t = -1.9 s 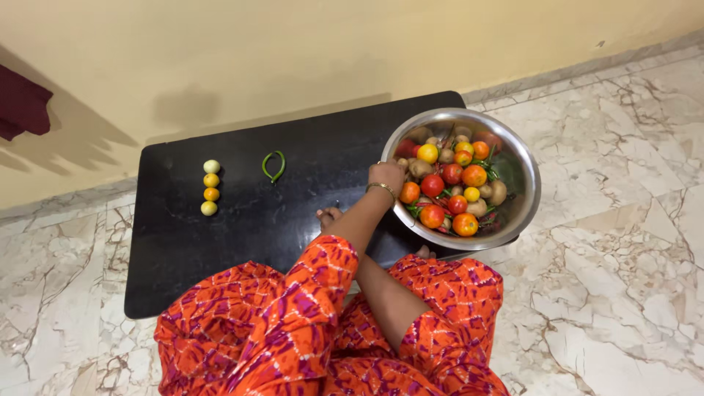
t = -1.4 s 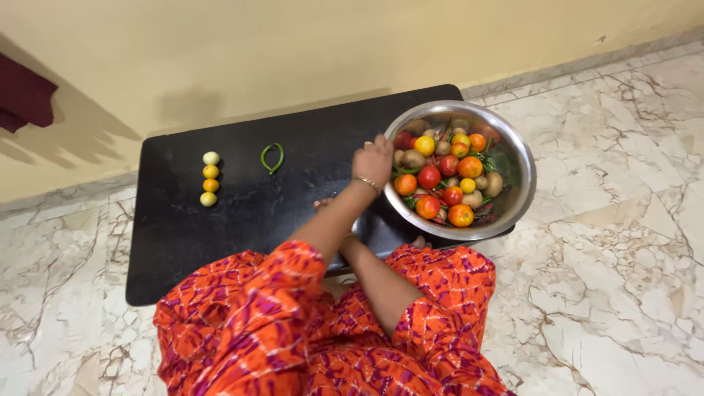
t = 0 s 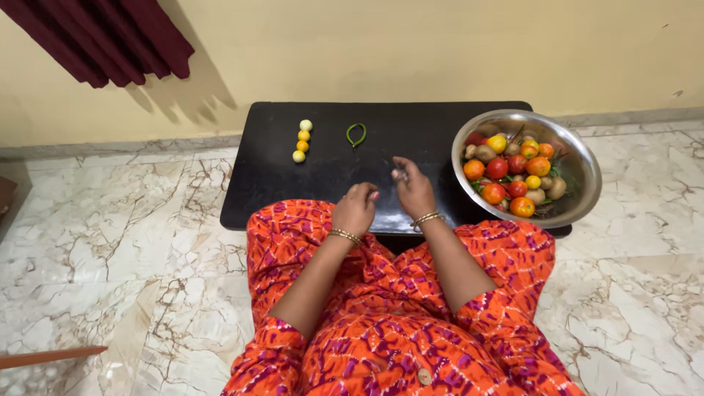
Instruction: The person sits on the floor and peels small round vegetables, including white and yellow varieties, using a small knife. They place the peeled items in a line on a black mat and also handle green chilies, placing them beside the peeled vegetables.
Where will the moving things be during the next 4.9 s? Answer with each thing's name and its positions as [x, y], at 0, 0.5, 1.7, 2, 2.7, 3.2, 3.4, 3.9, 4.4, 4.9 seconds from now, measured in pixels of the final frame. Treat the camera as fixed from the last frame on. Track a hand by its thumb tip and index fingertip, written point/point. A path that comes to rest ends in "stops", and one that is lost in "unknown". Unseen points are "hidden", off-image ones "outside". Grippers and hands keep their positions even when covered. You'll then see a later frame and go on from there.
long curved green chili: hidden hidden [387, 181] [370, 161] [399, 188] [383, 180] [385, 180] [376, 178] [328, 130] [329, 121]
small knife: hidden hidden [391, 177] [395, 176] [394, 180] [401, 177] [402, 178] [402, 182] [400, 181] [392, 191]
left hand: [375, 193]/[374, 188] [377, 182]/[390, 177] [371, 171]/[369, 169] [344, 156]/[344, 157] [385, 199]/[383, 203] [369, 180]/[368, 179] [376, 182]/[378, 176] [364, 177]/[362, 177] [330, 143]/[324, 146] [332, 132]/[324, 134]
right hand: [393, 171]/[394, 157] [385, 186]/[403, 154] [383, 175]/[383, 162] [383, 175]/[383, 163] [387, 174]/[385, 182] [392, 173]/[394, 178] [394, 173]/[396, 176] [392, 178]/[394, 180] [388, 177]/[391, 180] [381, 189]/[383, 193]

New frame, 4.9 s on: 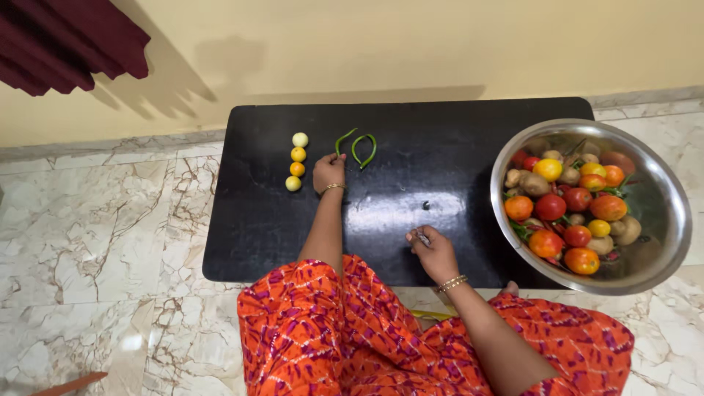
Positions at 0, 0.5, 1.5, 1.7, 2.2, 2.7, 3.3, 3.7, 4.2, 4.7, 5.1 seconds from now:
long curved green chili: [340, 140] [349, 138] [350, 138] [351, 138] [365, 142] stops
small knife: [422, 238] [420, 238] [418, 237] [417, 237] [420, 237] [418, 236] [421, 233] [428, 233] [427, 234] [442, 224] [441, 229]
left hand: [343, 155]/[335, 155] [350, 154]/[341, 153] [351, 156]/[343, 147] [353, 157]/[345, 146] [349, 151]/[335, 141] [459, 180]/[460, 158] [528, 210]/[521, 199] [526, 219]/[516, 199] [536, 217]/[525, 190] [609, 241]/[603, 231] [617, 242]/[597, 222]
right hand: [409, 236]/[411, 239] [406, 236]/[408, 239] [403, 235]/[405, 237] [403, 236]/[405, 238] [407, 235]/[409, 235] [410, 236]/[412, 233] [411, 232]/[415, 230] [420, 231]/[425, 230] [423, 234]/[426, 233] [432, 224]/[432, 221] [432, 227]/[435, 226]

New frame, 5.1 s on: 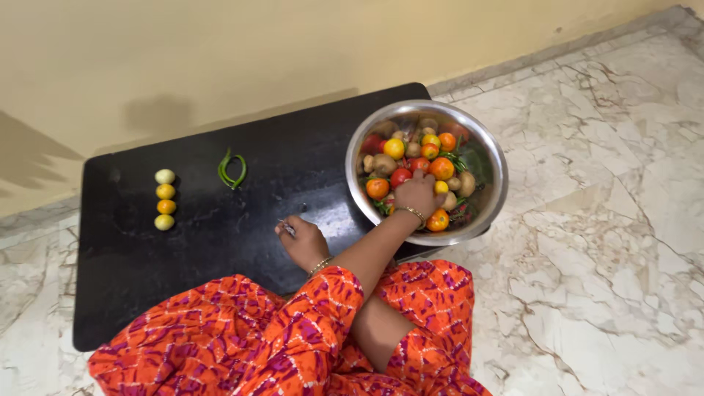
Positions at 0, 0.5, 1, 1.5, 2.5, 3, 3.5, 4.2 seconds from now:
small round yellow vegetable: [441, 187] [280, 205] [284, 244] [288, 245] stops
small knife: [288, 228] [293, 225] [298, 221] [261, 254] [282, 255] hidden hidden hidden
left hand: [446, 197]/[430, 184] [292, 217]/[273, 200] [282, 254]/[269, 243] [282, 250]/[278, 233] [287, 263]/[281, 245] [279, 259]/[277, 235] [282, 258]/[277, 240] [274, 246]/[278, 249]
right hand: [277, 229]/[284, 227] [272, 229]/[276, 224] [285, 223]/[292, 205] [256, 260]/[257, 239] [290, 218]/[288, 241] [285, 220]/[284, 239] [286, 224]/[282, 238] [278, 224]/[272, 237]

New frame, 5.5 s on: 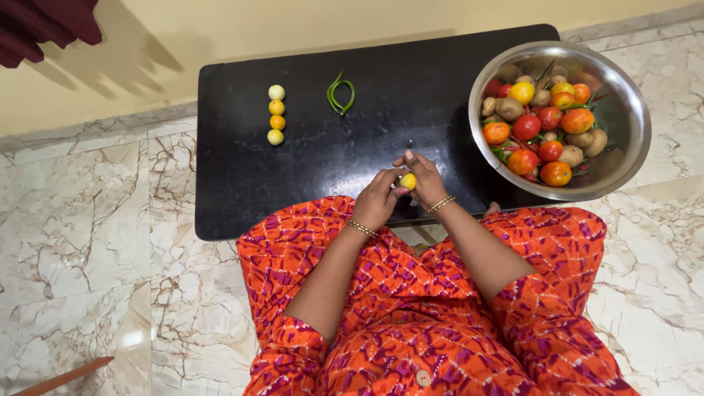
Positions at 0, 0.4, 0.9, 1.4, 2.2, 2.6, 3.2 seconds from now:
small round yellow vegetable: [408, 181] [406, 182] [397, 181] [395, 175] [392, 169] [396, 171] [399, 174]
left hand: [403, 188]/[404, 172] [411, 192]/[405, 168] [396, 185]/[397, 174] [404, 184]/[397, 162] [395, 182]/[387, 162] [403, 184]/[392, 164] [403, 185]/[395, 168]

